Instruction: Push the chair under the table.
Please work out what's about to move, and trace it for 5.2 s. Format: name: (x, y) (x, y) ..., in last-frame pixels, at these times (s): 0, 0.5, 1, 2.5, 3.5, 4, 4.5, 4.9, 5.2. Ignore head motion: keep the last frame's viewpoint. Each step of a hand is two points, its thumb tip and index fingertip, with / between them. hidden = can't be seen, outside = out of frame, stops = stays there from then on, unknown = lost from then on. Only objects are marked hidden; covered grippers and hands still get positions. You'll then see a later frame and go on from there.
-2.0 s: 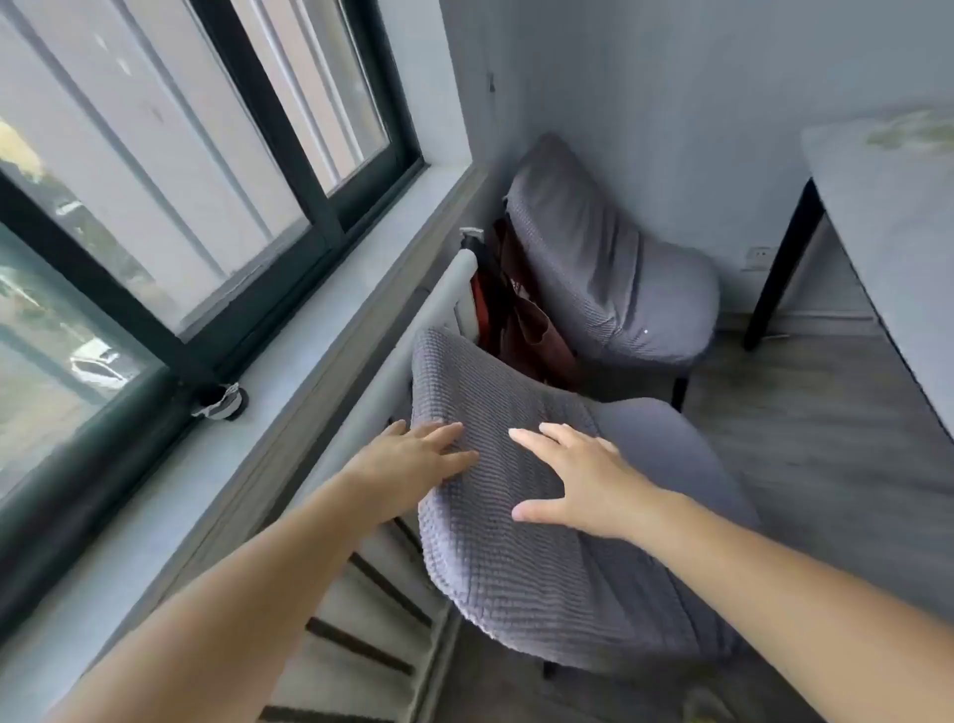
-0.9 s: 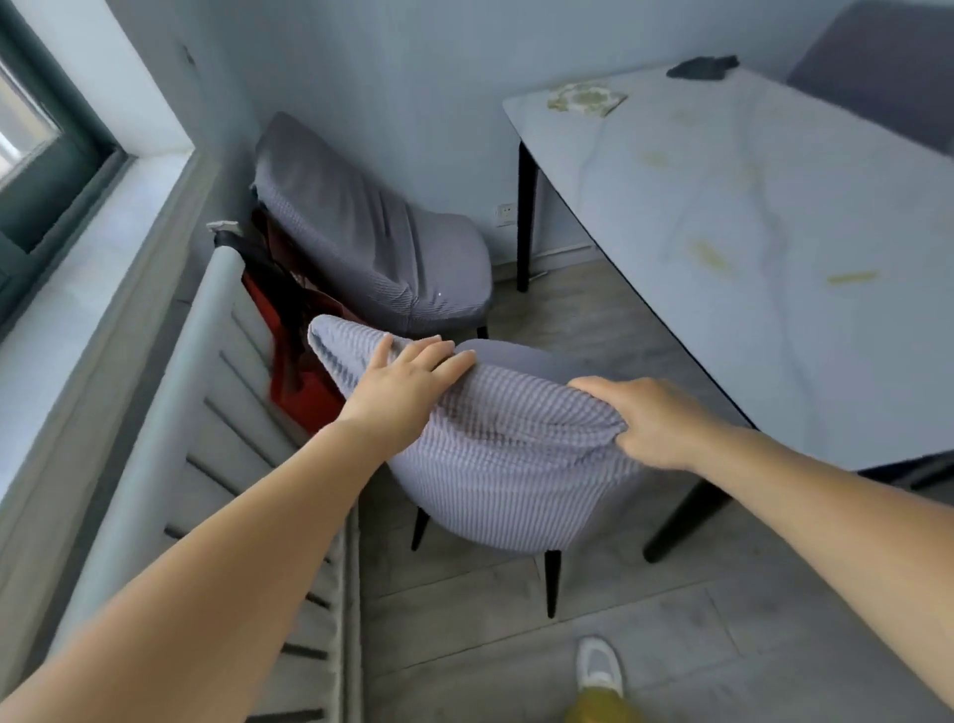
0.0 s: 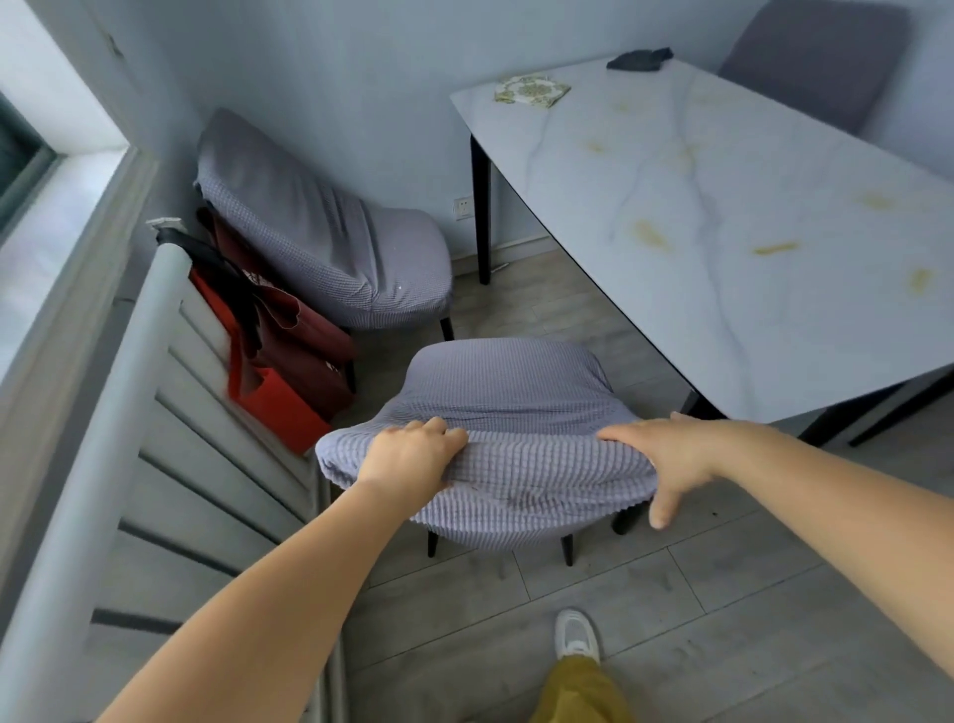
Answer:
gray covered chair: (499, 440) (502, 456) (504, 452) (451, 433) (496, 376) (497, 357) (509, 333) (514, 322) (521, 323)
left hand: (452, 467)/(457, 435) (382, 497)/(401, 468) (387, 469)/(397, 445) (320, 418)/(343, 384) (374, 323)/(400, 301) (392, 297)/(417, 280) (425, 254)/(449, 240) (446, 233)/(467, 223) (467, 224)/(485, 213)
right hand: (649, 525)/(594, 437) (575, 516)/(550, 482) (559, 503)/(543, 454) (434, 528)/(430, 458) (449, 406)/(462, 364) (461, 372)/(477, 328) (469, 330)/(485, 297) (486, 299)/(503, 270) (509, 278)/(521, 251)

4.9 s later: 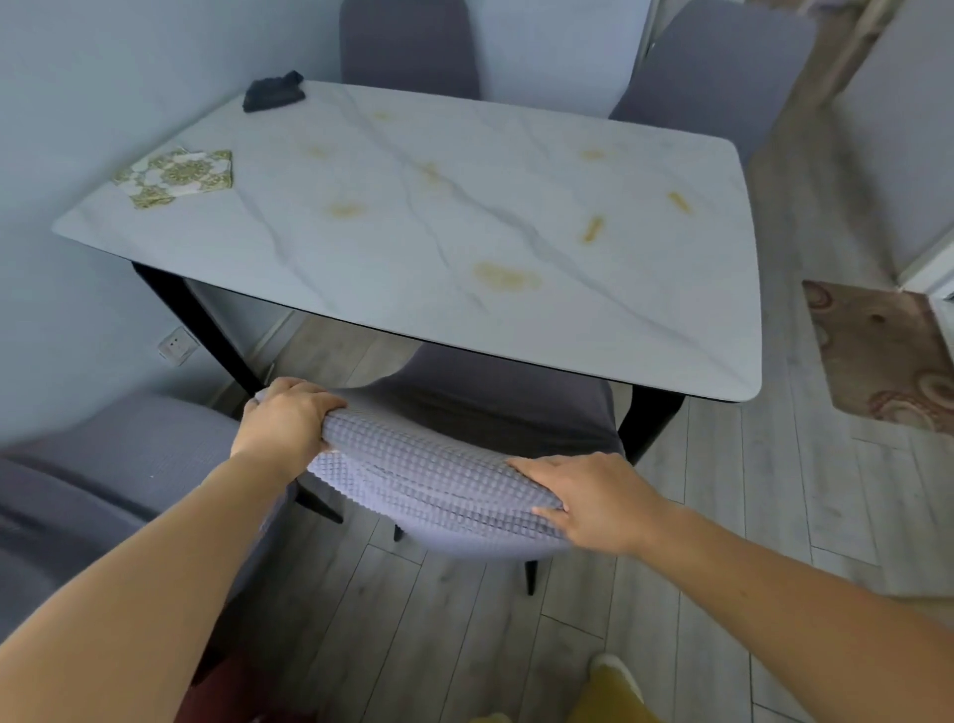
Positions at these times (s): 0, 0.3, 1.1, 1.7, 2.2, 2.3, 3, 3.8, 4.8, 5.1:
gray covered chair: (455, 455) (460, 451) (471, 439) (466, 442) (477, 438) (468, 433) (445, 363) stops
gray covered chair: (104, 499) (104, 499) (104, 499) (104, 499) (104, 499) (104, 499) (104, 499) outside (50, 483) (79, 469)
left hand: (330, 444)/(346, 409) (347, 410)/(354, 379) (370, 373)/(385, 352) (382, 359)/(397, 340) (383, 369)/(388, 296) (352, 373)/(351, 289) outside outside outside outside
right hand: (523, 501)/(496, 445) (526, 453)/(497, 408) (545, 409)/(522, 371) (569, 425)/(538, 370) (517, 401)/(500, 344) (463, 381)/(447, 323) outside outside outside (2, 385)/outside

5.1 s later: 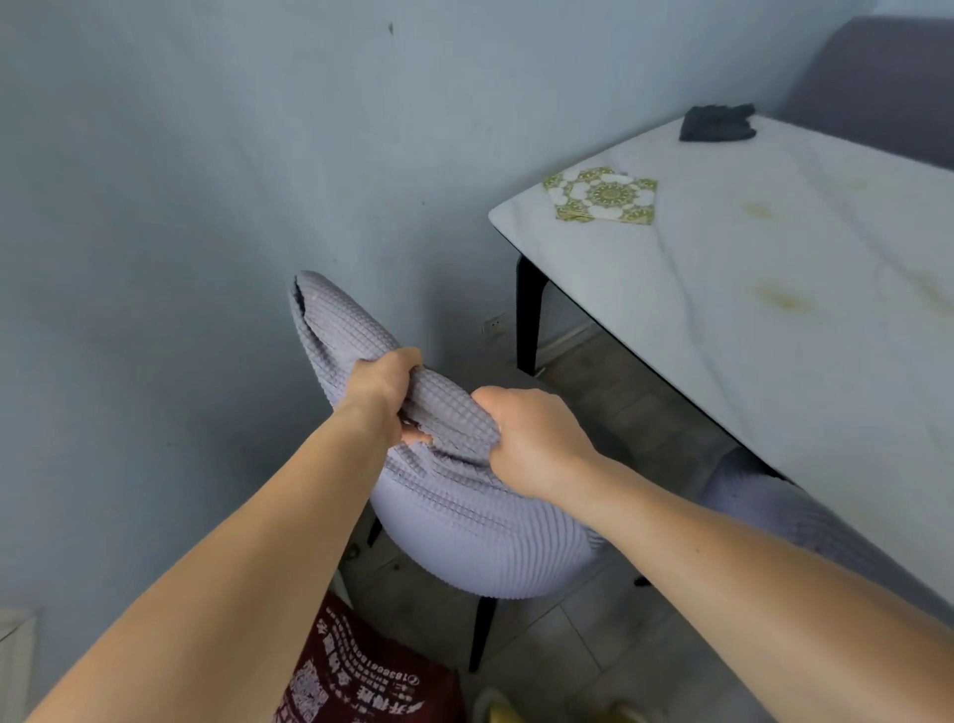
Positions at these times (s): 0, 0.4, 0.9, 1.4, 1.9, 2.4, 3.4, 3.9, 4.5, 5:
gray covered chair: (455, 470) (517, 467) (542, 433) (508, 432) (456, 446) (424, 484) (495, 503) (533, 489) (510, 391) (528, 343)
left hand: (424, 362)/(409, 368) (489, 354)/(470, 358) (533, 321)/(512, 323) (479, 354)/(458, 349) (405, 427)/(384, 415) (369, 468)/(336, 458) (372, 517)/(402, 471) (396, 459)/(439, 436) (429, 367)/(449, 355) (477, 316)/(495, 305)
right hand: (502, 433)/(498, 432) (564, 428)/(563, 427) (594, 399)/(601, 396) (505, 441)/(512, 385) (407, 528)/(406, 430) (363, 590)/(360, 480) (563, 607)/(527, 515) (552, 593)/(530, 521) (521, 483)/(513, 417) (566, 408)/(556, 354)

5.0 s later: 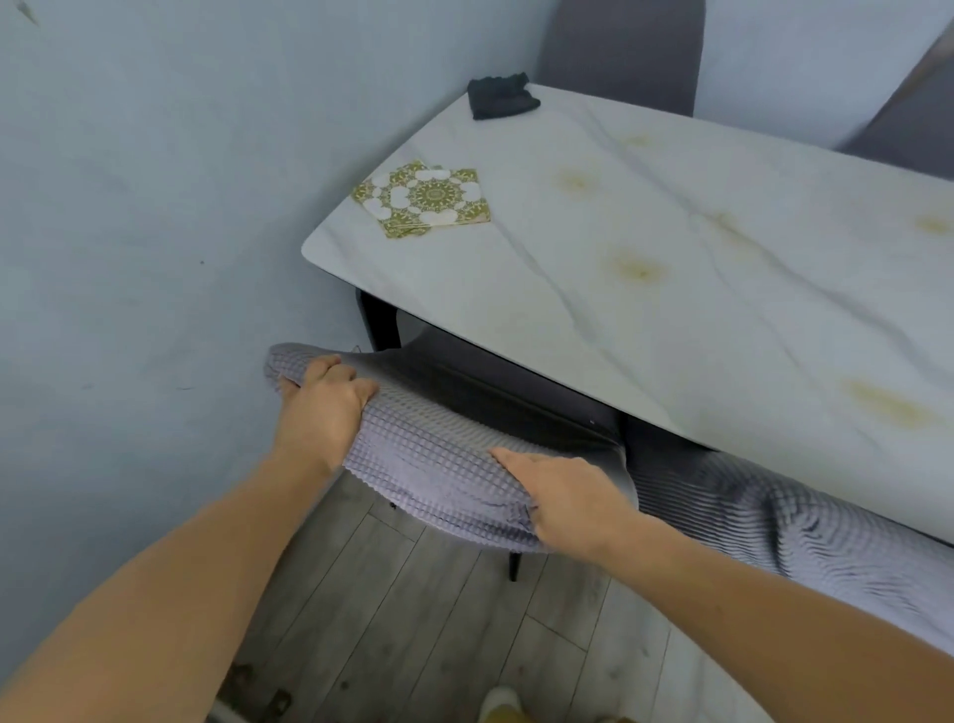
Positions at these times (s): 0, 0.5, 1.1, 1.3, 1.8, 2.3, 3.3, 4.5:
gray covered chair: (455, 440) (451, 416) (459, 400) (460, 397) (466, 405) (474, 409) (482, 403) (482, 403)
left hand: (358, 410)/(374, 384) (376, 370)/(388, 352) (393, 348)/(405, 333) (395, 341)/(406, 327) (411, 350)/(431, 307) (438, 355)/(463, 324) (828, 420)/(822, 374) outside
right hand: (528, 498)/(485, 432) (526, 450)/(488, 391) (543, 416)/(501, 364) (541, 409)/(502, 356) (539, 417)/(520, 355) (566, 435)/(538, 358) (905, 502)/(892, 429) outside

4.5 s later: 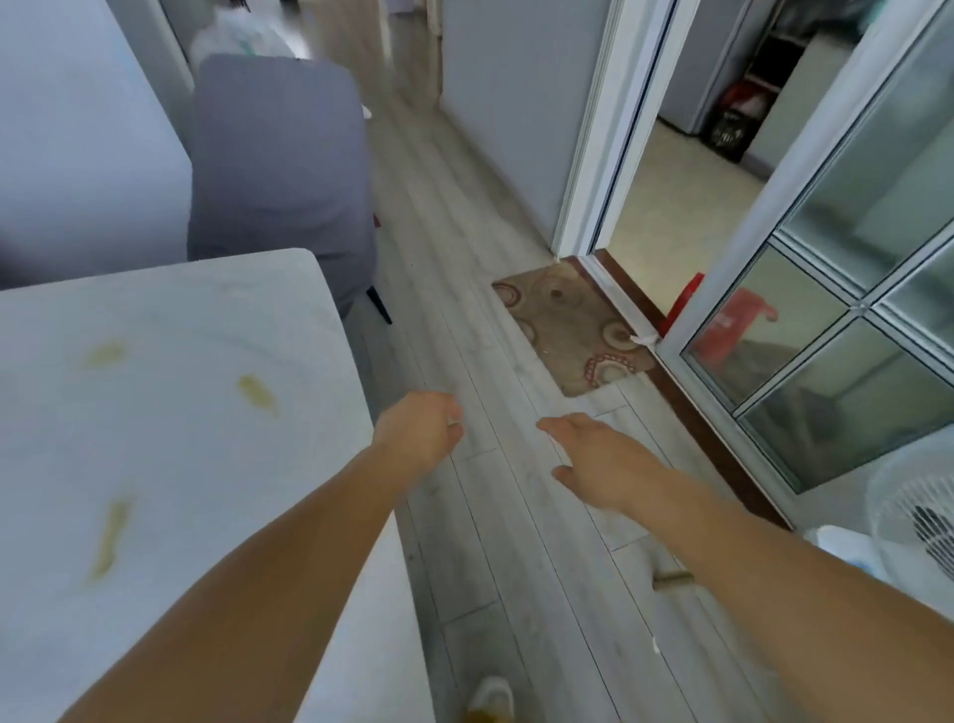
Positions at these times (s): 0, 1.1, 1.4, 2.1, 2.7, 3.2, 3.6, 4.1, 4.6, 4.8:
gray chair with torn cover: (280, 171) (280, 171) (280, 171) (280, 171) (280, 171) (284, 185) (274, 185) (257, 206) (249, 214) (253, 213)
left hand: (453, 423)/(449, 427) (395, 150)/(378, 140) (372, 101)/(357, 91) (307, 55)/(283, 60) (304, 62)/(271, 72) (311, 83)/(272, 58) (295, 81)/(255, 53) (281, 102)/(241, 73) (281, 105)/(240, 73) (291, 111)/(253, 65)
right hand: (552, 463)/(535, 415) (441, 141)/(422, 131) (408, 87)/(384, 78) (309, 40)/(280, 40) (266, 62)/(265, 82) (268, 66)/(270, 77) (252, 61)/(254, 74) (240, 79)/(245, 94) (231, 98)/(219, 103) (216, 90)/(216, 105)

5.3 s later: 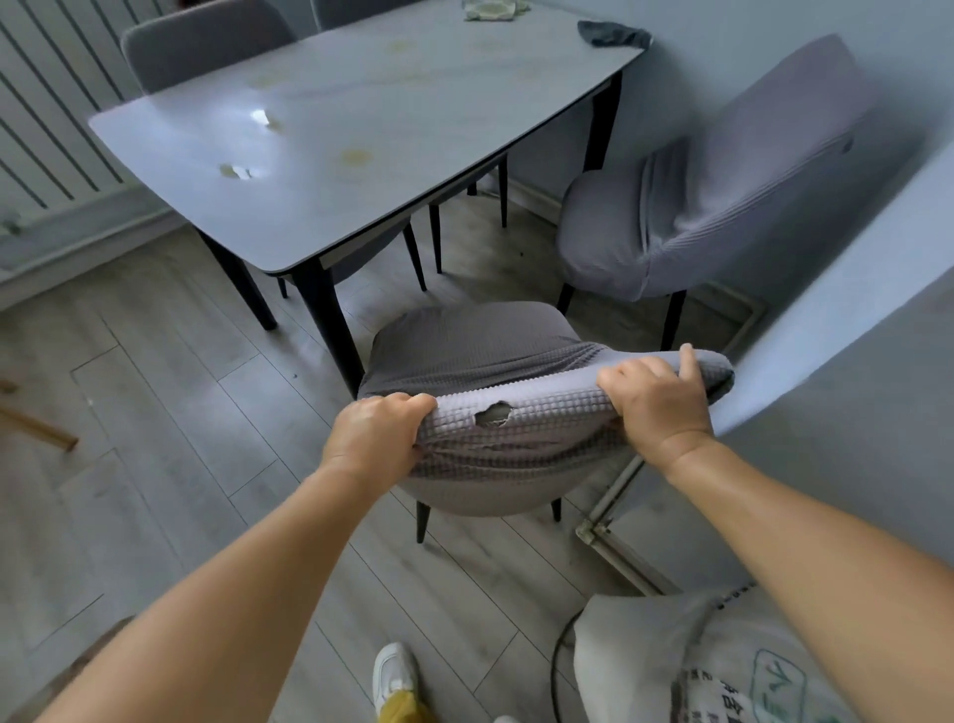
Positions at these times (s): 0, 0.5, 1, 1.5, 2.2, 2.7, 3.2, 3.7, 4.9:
gray chair with torn cover: (507, 405) (479, 378) (484, 358) (501, 339) (501, 339) (503, 335) (519, 313) (498, 290) (491, 293)
left hand: (414, 430)/(427, 405) (369, 368)/(390, 348) (393, 374)/(408, 355) (431, 385)/(449, 343) (469, 352)/(481, 314) (472, 350)/(481, 321) (512, 316)/(517, 303) (470, 261)/(480, 233) (499, 275)/(501, 245)
right hand: (648, 403)/(629, 408) (579, 350)/(568, 362) (591, 319)/(579, 330) (616, 292)/(602, 301) (619, 310)/(592, 288) (646, 310)/(614, 291) (662, 257)/(629, 244) (611, 217)/(585, 205) (604, 208)/(582, 212)

